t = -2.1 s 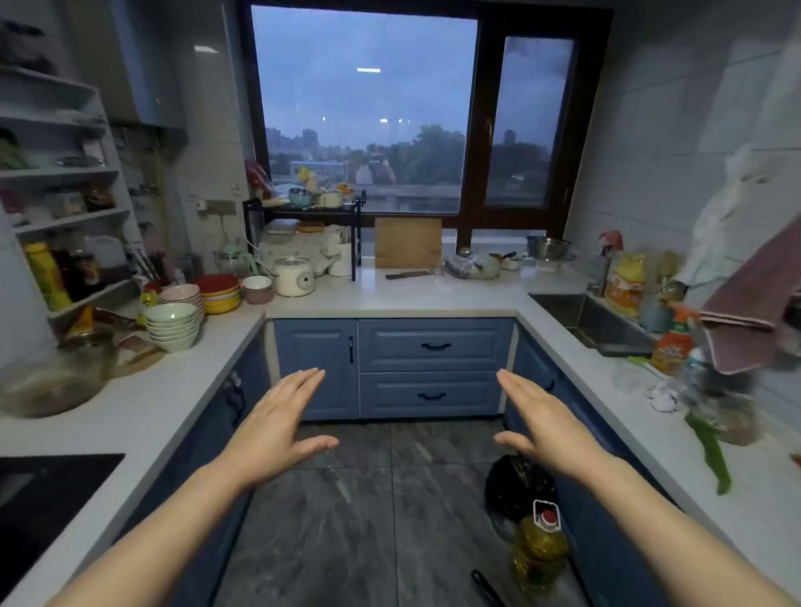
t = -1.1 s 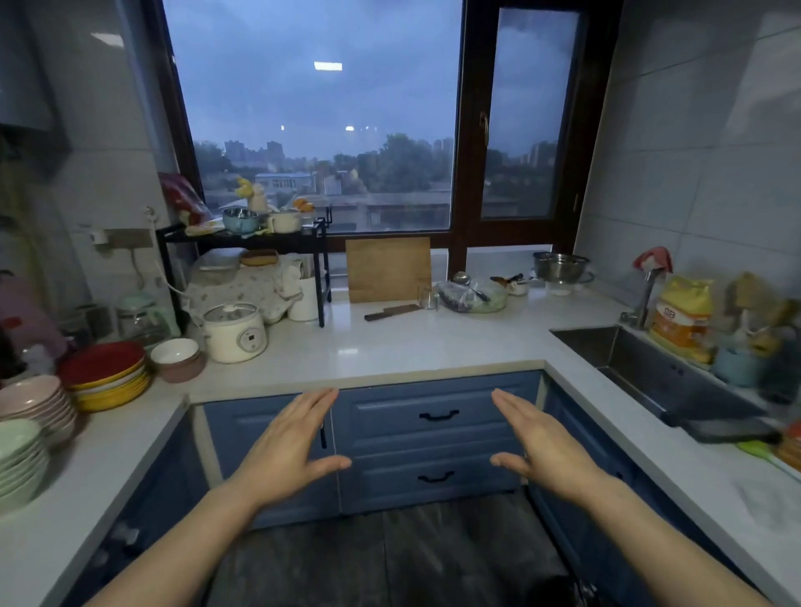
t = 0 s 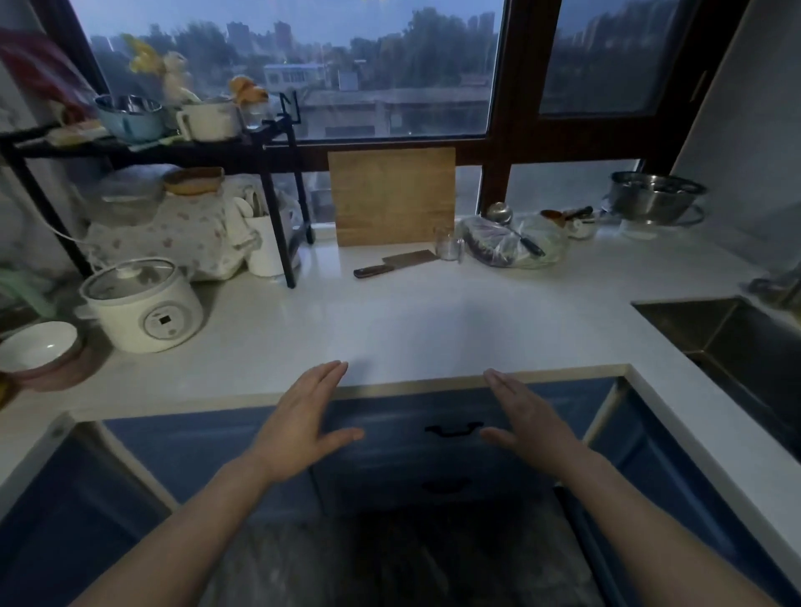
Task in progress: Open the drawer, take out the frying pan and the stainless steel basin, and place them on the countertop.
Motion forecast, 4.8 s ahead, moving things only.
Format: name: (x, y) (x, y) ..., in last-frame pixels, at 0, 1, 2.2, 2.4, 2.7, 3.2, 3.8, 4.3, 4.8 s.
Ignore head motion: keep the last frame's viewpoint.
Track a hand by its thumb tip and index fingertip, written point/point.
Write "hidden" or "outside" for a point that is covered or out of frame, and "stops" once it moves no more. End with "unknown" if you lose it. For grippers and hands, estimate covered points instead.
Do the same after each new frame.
wide blue drawer with black handle: (453, 427) (452, 426) (461, 455) (467, 469) (476, 490) (641, 417) stops
black frying pan: hidden hidden hidden hidden (531, 426) (531, 426) (531, 426) (552, 431) (546, 441)
left hand: (361, 430)/(343, 360) (394, 443)/(373, 398) (400, 459)/(378, 412) (403, 481)/(382, 434) (406, 512)/(384, 458) (406, 544)/(381, 481) (471, 475)/(459, 427) (533, 444)/(522, 399) (520, 454)/(512, 406)
right hand: (478, 426)/(488, 365) (447, 452)/(452, 413) (458, 507)/(462, 458) (471, 519)/(471, 470) (523, 469)/(534, 442) (534, 504)/(545, 470) (558, 473)/(575, 442) (585, 465)/(590, 446) (564, 482)/(586, 449)

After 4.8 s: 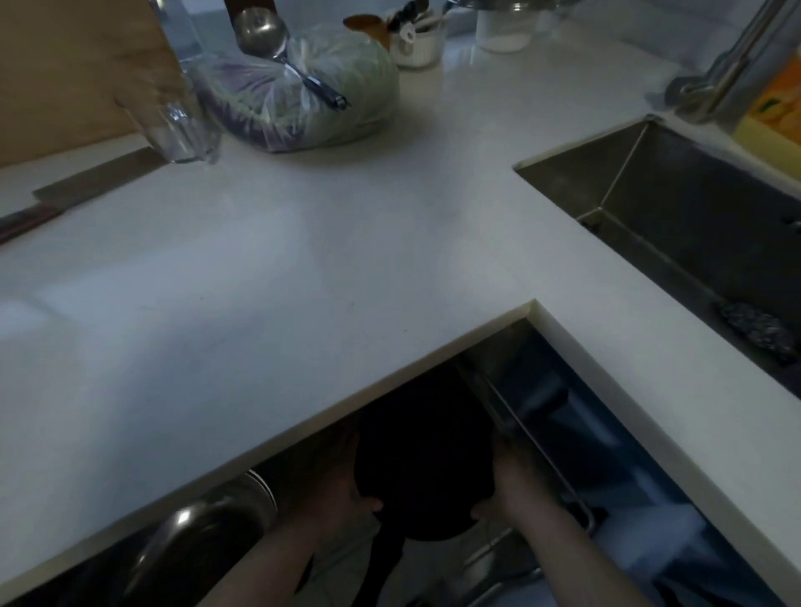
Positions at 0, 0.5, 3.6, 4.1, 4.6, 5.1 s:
black frying pan: (425, 463) (448, 508) (458, 486) (398, 244) (389, 223) (395, 225)
left hand: (390, 499)/(363, 414) (386, 538)/(367, 444) (258, 518)/(318, 329) (286, 299)/(315, 177) (291, 272)/(313, 175) (296, 269)/(327, 186)
right hand: (466, 509)/(487, 428) (508, 557)/(519, 464) outside/(625, 410) (476, 322)/(477, 211) (455, 281)/(454, 184) (458, 279)/(458, 183)

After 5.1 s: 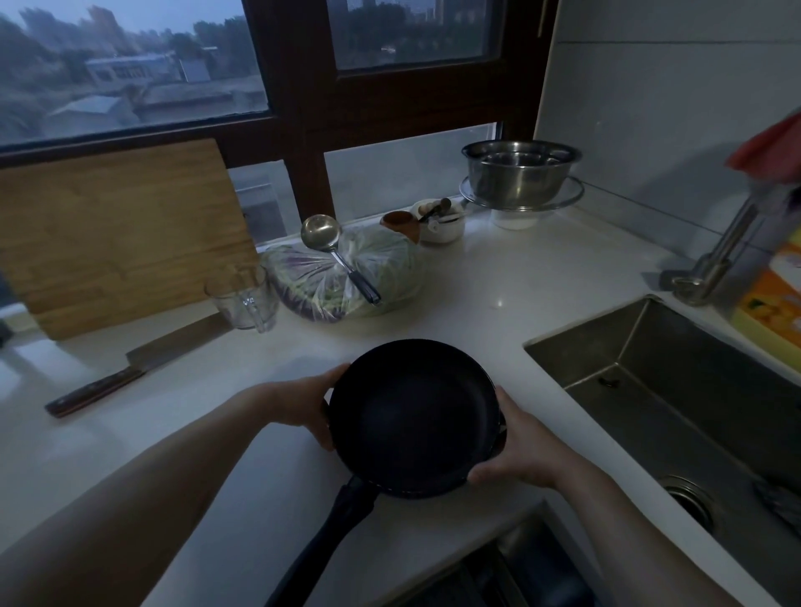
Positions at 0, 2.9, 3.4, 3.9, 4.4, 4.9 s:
stainless steel basin with two black handles: hidden hidden outside outside outside (51, 589)

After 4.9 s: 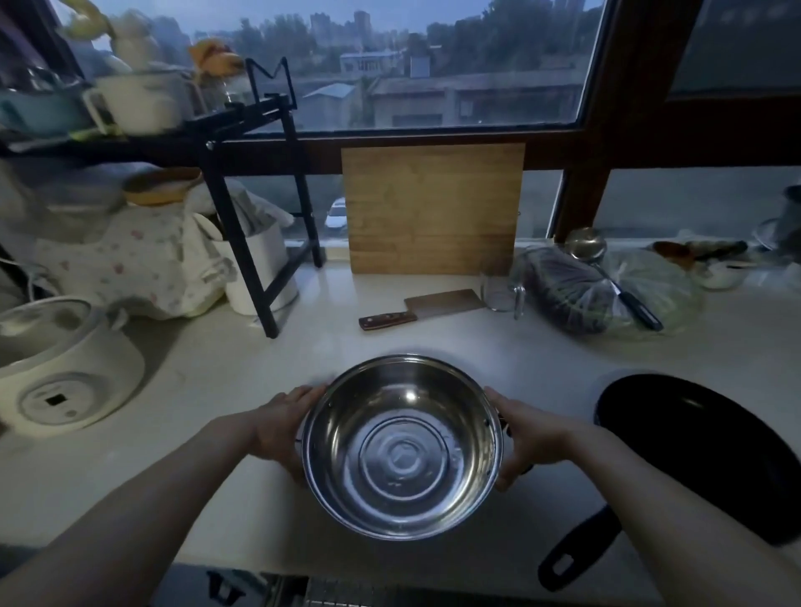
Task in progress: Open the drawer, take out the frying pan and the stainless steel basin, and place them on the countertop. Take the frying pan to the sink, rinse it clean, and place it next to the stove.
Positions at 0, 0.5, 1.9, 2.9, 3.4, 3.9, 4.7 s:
wide blue drawer with black handle: (438, 597) (438, 597) outside outside outside outside outside
stainless steel basin with two black handles: (402, 447) (393, 415) stops
left hand: (309, 482)/(328, 374) (306, 511)/(306, 397) outside outside outside/(331, 596) outside/(322, 586) (715, 555)/(652, 438)
right hand: (497, 489)/(469, 407) (502, 520)/(517, 407) outside outside outside outside/(643, 593) outside

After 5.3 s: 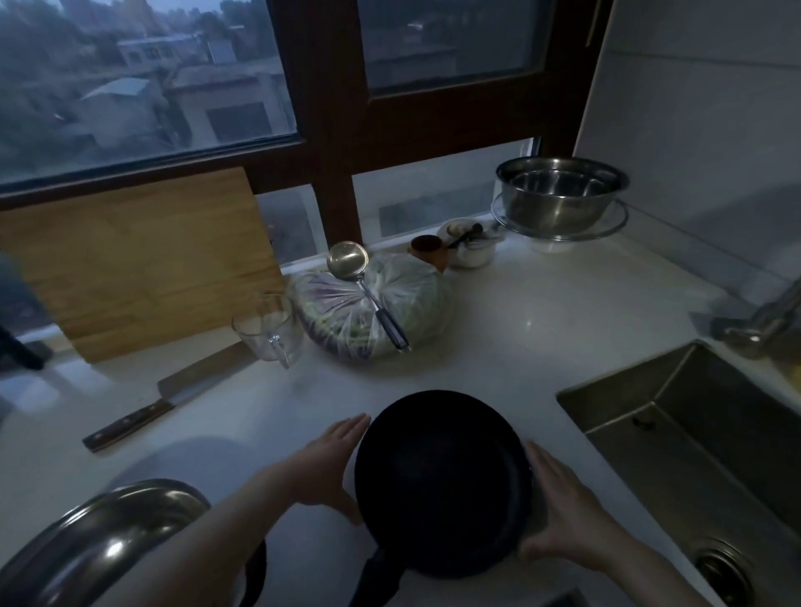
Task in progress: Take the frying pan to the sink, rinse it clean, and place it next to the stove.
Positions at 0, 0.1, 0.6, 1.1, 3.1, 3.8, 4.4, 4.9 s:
black frying pan: (443, 483) (442, 484) (441, 480) (557, 440) hidden hidden (729, 540) (733, 539)
left hand: (368, 520)/(367, 409) (371, 520)/(376, 407) (378, 527)/(380, 406) (480, 474)/(500, 357) unknown
right hand: (510, 548)/(532, 430) (504, 543)/(529, 427) (493, 547)/(515, 423) (629, 537)/(652, 407) unknown

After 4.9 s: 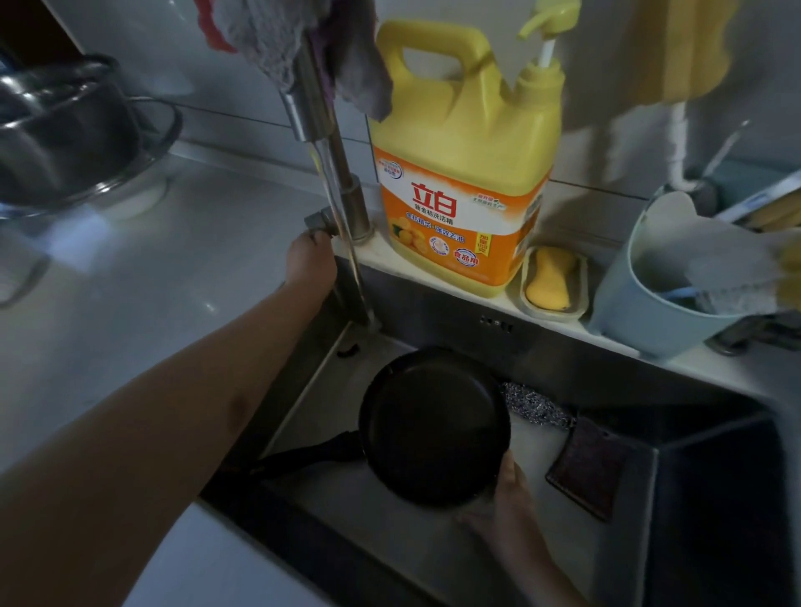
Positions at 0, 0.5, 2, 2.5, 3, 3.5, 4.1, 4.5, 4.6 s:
black frying pan: (434, 427) (435, 426) (436, 436) (411, 396) (373, 390) (474, 364) (612, 225) (462, 404) (417, 393)
left hand: (317, 237)/(329, 243) (376, 433)/(351, 359) (340, 457)/(389, 337) (310, 477)/(318, 308) (256, 448)/(273, 273) (377, 426)/(305, 290) (393, 336)/(226, 160) (345, 438)/(279, 321) (289, 415)/(246, 324)
right hand: (453, 517)/(504, 441) (470, 493)/(522, 415) (488, 540)/(521, 408) (480, 515)/(536, 315) (428, 537)/(503, 348) (545, 486)/(668, 325) unknown

